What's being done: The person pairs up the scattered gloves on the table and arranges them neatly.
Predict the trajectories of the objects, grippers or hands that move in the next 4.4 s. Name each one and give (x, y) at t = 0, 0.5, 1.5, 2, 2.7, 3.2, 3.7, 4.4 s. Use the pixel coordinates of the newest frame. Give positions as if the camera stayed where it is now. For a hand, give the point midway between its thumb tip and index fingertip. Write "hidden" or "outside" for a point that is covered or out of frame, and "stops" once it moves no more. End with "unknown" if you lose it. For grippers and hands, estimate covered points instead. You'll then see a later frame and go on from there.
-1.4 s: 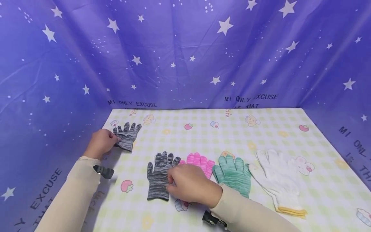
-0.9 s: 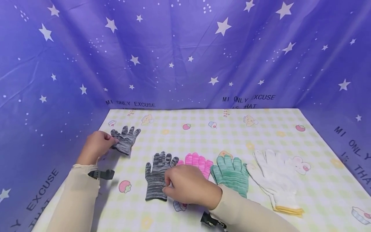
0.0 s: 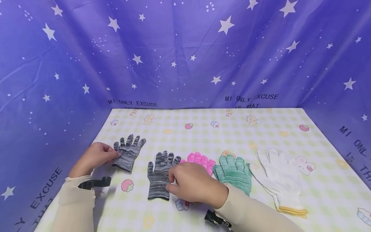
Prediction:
gray striped knit glove: (128, 154) (127, 162) (127, 172) (129, 172) (132, 164) (149, 157) (161, 167) (163, 173)
left hand: (121, 158) (119, 170) (116, 180) (118, 181) (125, 166) (142, 160) (154, 170) (156, 181)
right hand: (174, 188) (175, 186) (176, 187) (186, 190) (190, 186) (191, 183) stops

